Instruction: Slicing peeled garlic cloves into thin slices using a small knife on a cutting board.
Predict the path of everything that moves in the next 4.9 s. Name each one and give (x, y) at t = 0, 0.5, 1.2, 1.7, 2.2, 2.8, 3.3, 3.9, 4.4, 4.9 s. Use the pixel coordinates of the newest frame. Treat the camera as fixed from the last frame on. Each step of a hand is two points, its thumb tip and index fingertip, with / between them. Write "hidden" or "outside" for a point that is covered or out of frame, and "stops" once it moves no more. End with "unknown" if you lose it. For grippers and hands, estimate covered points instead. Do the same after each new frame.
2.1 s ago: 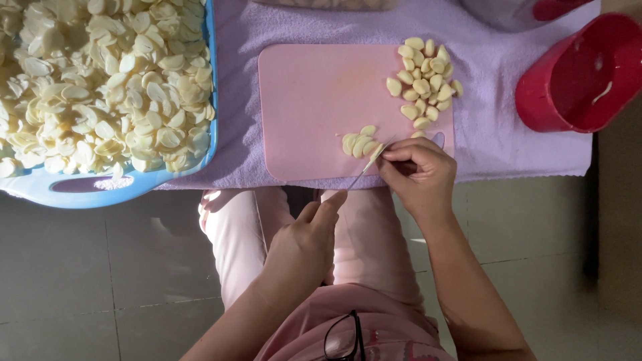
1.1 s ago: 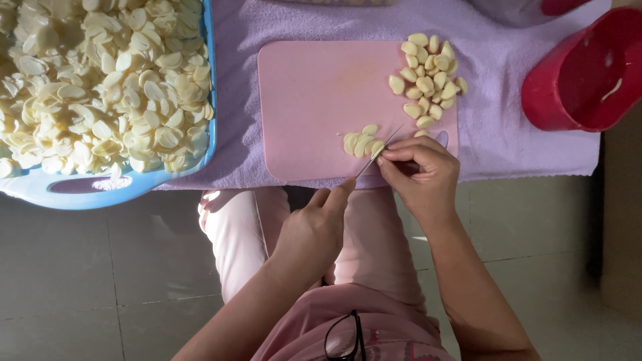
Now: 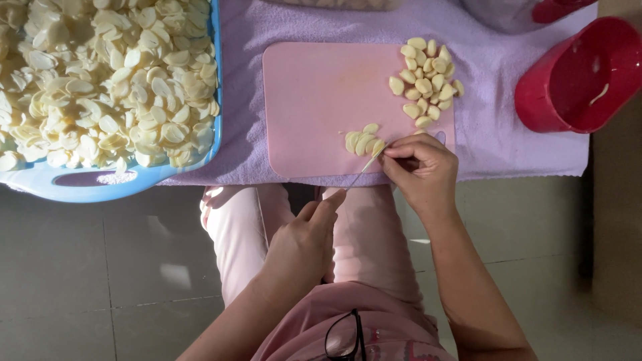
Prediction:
left hand: (329, 222)/(340, 200) (335, 208)/(346, 188) (330, 203)/(340, 184) (332, 214)/(342, 193) (337, 207)/(347, 186) (340, 209)/(350, 182) (330, 214)/(340, 195) (328, 214)/(339, 198) (335, 209)/(346, 192) (339, 201)/(348, 185)

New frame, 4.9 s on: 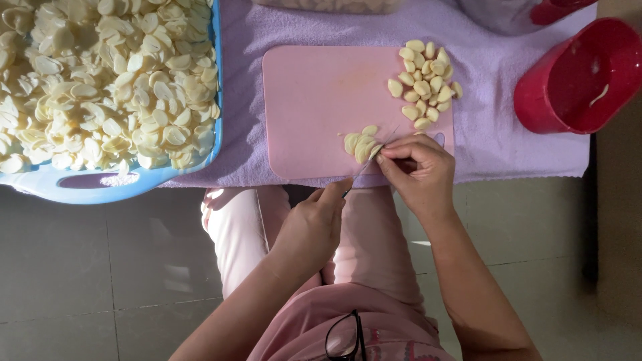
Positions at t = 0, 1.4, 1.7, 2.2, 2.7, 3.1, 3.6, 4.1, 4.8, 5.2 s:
small knife: (362, 168) (358, 175) (347, 166) (352, 169) (360, 173) (362, 178) (368, 172) stops
peeled garlic clove: (410, 113) (410, 113) (406, 109) (389, 134) (386, 147) (387, 147) (387, 147) (387, 148) (383, 154) (383, 154)
left hand: (338, 203)/(347, 186) (328, 207)/(344, 188) (321, 197)/(334, 180) (328, 201)/(339, 183) (335, 207)/(345, 188) (336, 215)/(347, 194) (338, 218)/(347, 196) (334, 218)/(350, 189) (327, 226)/(348, 191) (326, 230)/(349, 191)

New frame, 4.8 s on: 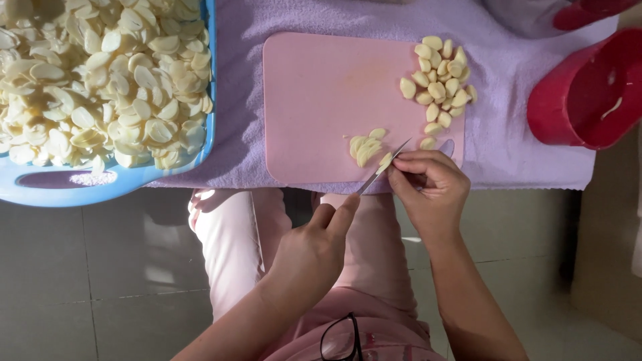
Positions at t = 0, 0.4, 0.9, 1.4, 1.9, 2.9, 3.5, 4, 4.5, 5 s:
left hand: (325, 234)/(349, 198) (323, 237)/(350, 198) (326, 235)/(351, 194) (333, 224)/(343, 197) (320, 241)/(342, 204) (330, 226)/(347, 198) (322, 229)/(346, 198) (341, 214)/(356, 188) (329, 221)/(344, 197) (328, 224)/(349, 190)

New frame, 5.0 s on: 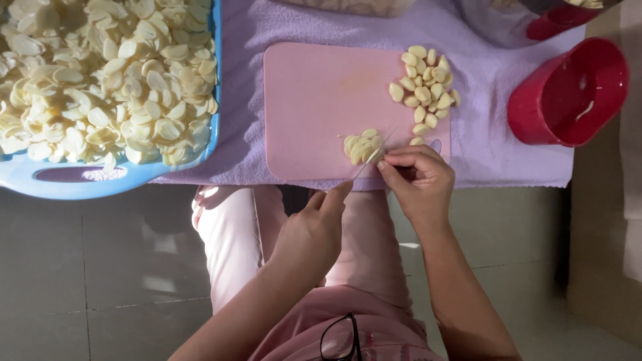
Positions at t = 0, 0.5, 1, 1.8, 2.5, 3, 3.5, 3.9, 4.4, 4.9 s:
small knife: (364, 166) (362, 182) (364, 179) (366, 173) (360, 180) (359, 182) (362, 176) (366, 172) (374, 163) (358, 175)
left hand: (326, 219)/(345, 186) (321, 234)/(341, 200) (327, 222)/(342, 197) (332, 216)/(346, 189) (330, 223)/(342, 200) (328, 225)/(339, 203) (334, 216)/(345, 200) (340, 212)/(351, 194) (346, 206)/(355, 185) (332, 215)/(344, 195)

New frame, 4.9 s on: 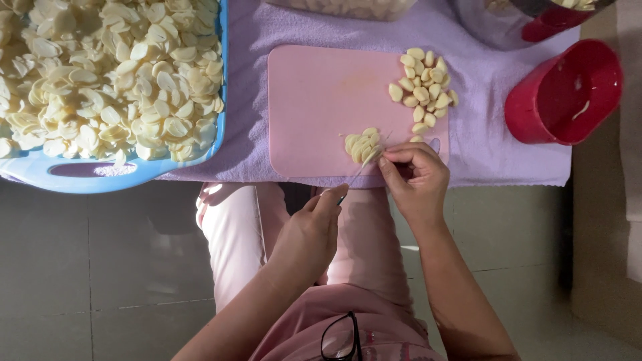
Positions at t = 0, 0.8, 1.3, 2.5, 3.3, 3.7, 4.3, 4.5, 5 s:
small knife: (359, 171) (361, 174) (367, 168) (364, 171) (361, 162) (354, 158) (360, 168) (361, 170) (364, 174)
peeled garlic clove: (416, 139) (416, 139) (416, 139) (416, 139) (416, 139) (416, 139) (392, 150) (382, 152) (381, 154)
left hand: (334, 210)/(345, 191) (334, 211)/(346, 195) (342, 205)/(353, 187) (343, 197)/(353, 184) (331, 195)/(344, 179) (324, 192)/(337, 175) (333, 202)/(345, 184) (335, 205)/(346, 186) (338, 211)/(348, 192)
right hand: (380, 157)/(386, 155) (383, 158)/(388, 156) (380, 159)/(386, 156) (371, 159)/(378, 158) (443, 114)/(462, 96) (474, 73)/(479, 53) (392, 157)/(396, 143) (382, 158)/(387, 151) (380, 160)/(386, 154)

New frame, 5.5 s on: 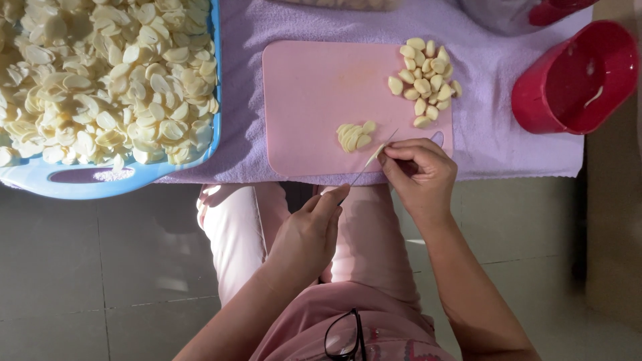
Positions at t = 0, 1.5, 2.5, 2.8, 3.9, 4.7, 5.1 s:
small knife: (362, 170) (365, 167) (364, 167) (371, 160) (363, 169) (370, 160) (365, 165)
left hand: (335, 211)/(345, 192) (338, 208)/(348, 188) (338, 206)/(349, 188) (344, 199)/(352, 180) (335, 209)/(346, 190) (342, 199)/(350, 181) (334, 206)/(346, 181)

